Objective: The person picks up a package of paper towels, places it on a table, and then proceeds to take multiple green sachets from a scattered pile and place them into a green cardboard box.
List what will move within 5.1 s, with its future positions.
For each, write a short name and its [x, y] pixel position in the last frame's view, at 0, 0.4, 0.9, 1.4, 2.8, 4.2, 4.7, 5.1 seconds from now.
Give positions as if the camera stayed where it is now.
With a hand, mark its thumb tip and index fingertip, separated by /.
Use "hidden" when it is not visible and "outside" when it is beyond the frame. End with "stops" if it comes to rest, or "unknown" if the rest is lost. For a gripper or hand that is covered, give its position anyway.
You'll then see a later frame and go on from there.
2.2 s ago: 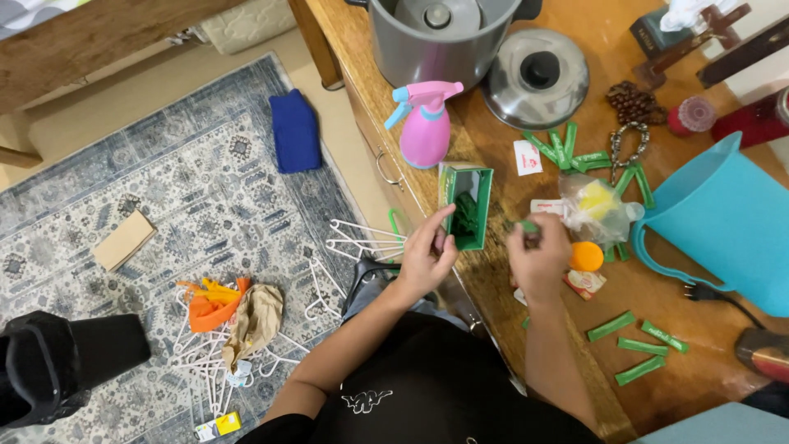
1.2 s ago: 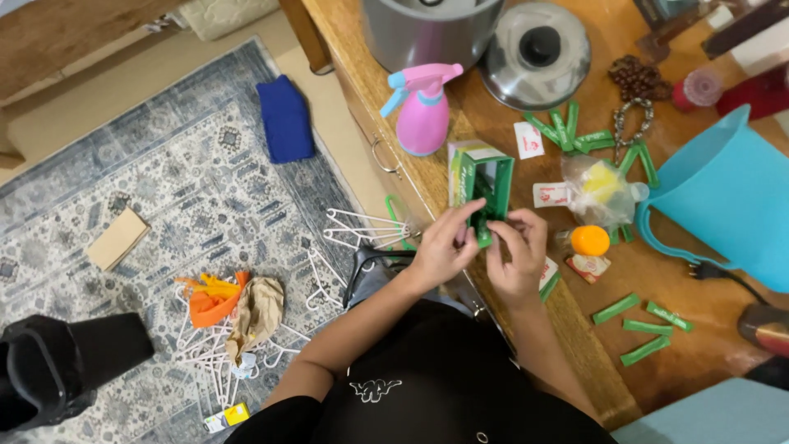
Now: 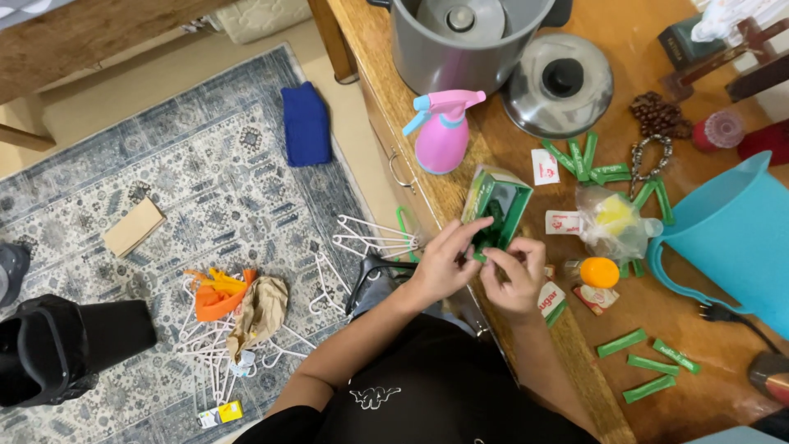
green cardboard box: [497, 210] [493, 207] [497, 202] [504, 203] [484, 210] [497, 221] stops
green stick sachet: [483, 249] [486, 242] [490, 241] [504, 238] hidden hidden hidden hidden
green stick sachet: [576, 158] [576, 158] [576, 158] [576, 158] [566, 158] [504, 249] stops
left hand: [477, 249]/[492, 220] [478, 249]/[492, 222] [488, 244]/[501, 217] [478, 248]/[489, 213] [471, 248]/[478, 218] [487, 265]/[489, 215] stops
right hand: [489, 256]/[484, 250] [503, 247]/[501, 233] [495, 256]/[491, 240] [512, 259]/[510, 252] [546, 177]/[552, 159] [517, 272]/[524, 258] [518, 276]/[532, 268] [511, 272]/[515, 257]

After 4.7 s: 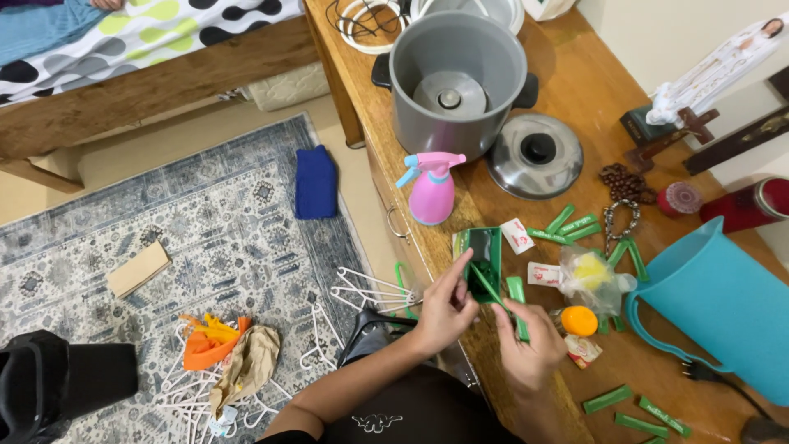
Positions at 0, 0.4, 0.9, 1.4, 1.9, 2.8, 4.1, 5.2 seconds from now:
green stick sachet: [486, 284] [485, 282] [485, 278] [477, 287] [468, 280] hidden hidden hidden
green stick sachet: [518, 305] [508, 288] [514, 289] [514, 287] [505, 284] [499, 304] hidden hidden
green stick sachet: [547, 236] [547, 236] [547, 236] [547, 236] [547, 236] [547, 236] [547, 236] [506, 272]
left hand: [468, 299]/[469, 251] [468, 305]/[472, 259] [465, 307]/[470, 262] [461, 306]/[467, 262] [460, 302]/[466, 263] [458, 310]/[464, 267] [460, 295]/[473, 279] [455, 303]/[468, 285]
right hand: [496, 309]/[508, 301] [490, 306]/[493, 291] [495, 300]/[496, 288] [491, 304]/[493, 293] [479, 291]/[481, 287] [488, 322]/[513, 302] [513, 305]/[523, 292] [514, 287]/[513, 277]

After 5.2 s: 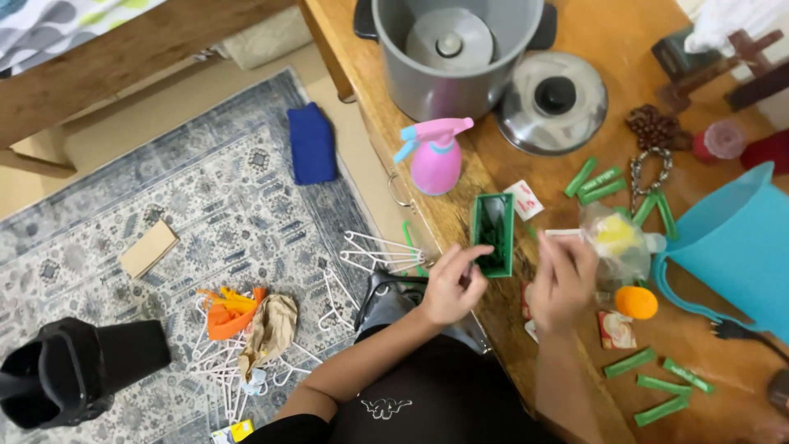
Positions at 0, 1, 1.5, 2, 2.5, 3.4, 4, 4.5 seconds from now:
green cardboard box: [493, 233] [498, 231] [497, 225] [498, 229] [501, 226] [506, 245] [507, 189] [500, 210]
green stick sachet: [534, 234] [501, 242] hidden hidden hidden hidden hidden hidden
green stick sachet: [581, 176] [581, 176] [581, 176] [569, 178] [568, 212] [553, 217] [558, 263] [520, 271]
left hand: [477, 268]/[491, 249] [483, 272]/[491, 239] [485, 262]/[500, 250] [486, 263]/[497, 258] [486, 262]/[498, 249] [471, 277]/[471, 260] [471, 252]/[459, 254] [474, 255]/[469, 236]
right hand: [542, 245]/[540, 235] [506, 265]/[506, 253] [535, 246]/[536, 241] [540, 214]/[550, 199] [525, 236]/[556, 219] [532, 237]/[538, 239] [528, 275]/[535, 276] [497, 268]/[486, 262]

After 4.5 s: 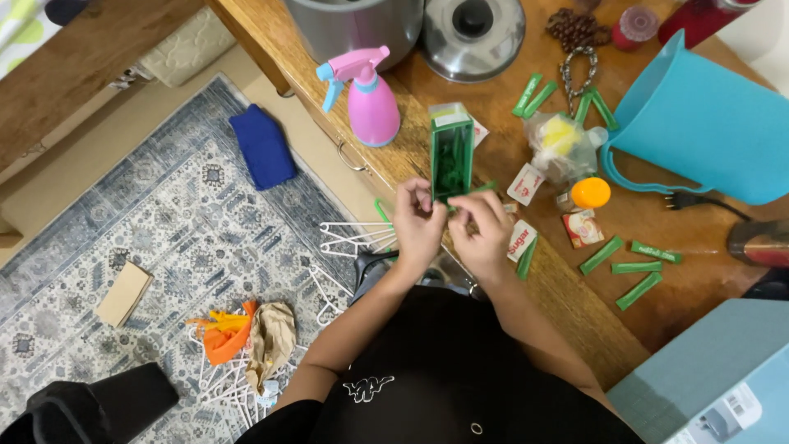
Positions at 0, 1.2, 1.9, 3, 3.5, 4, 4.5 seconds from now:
green cardboard box: [451, 153] [457, 148] [480, 147] [472, 148] [450, 154] [438, 158] [438, 158]
green stick sachet: [473, 192] [463, 162] hidden hidden hidden hidden hidden
left hand: [440, 204]/[429, 185] [442, 207]/[431, 190] [447, 210]/[445, 194] [447, 206]/[443, 189] [442, 199]/[434, 182] [453, 210]/[455, 210] [518, 174]/[521, 163]
right hand: [461, 207]/[447, 202] [467, 176]/[462, 178] [478, 177]/[478, 178] [477, 171]/[467, 157] [466, 196]/[469, 176] [478, 197]/[485, 177] [527, 160]/[542, 131]

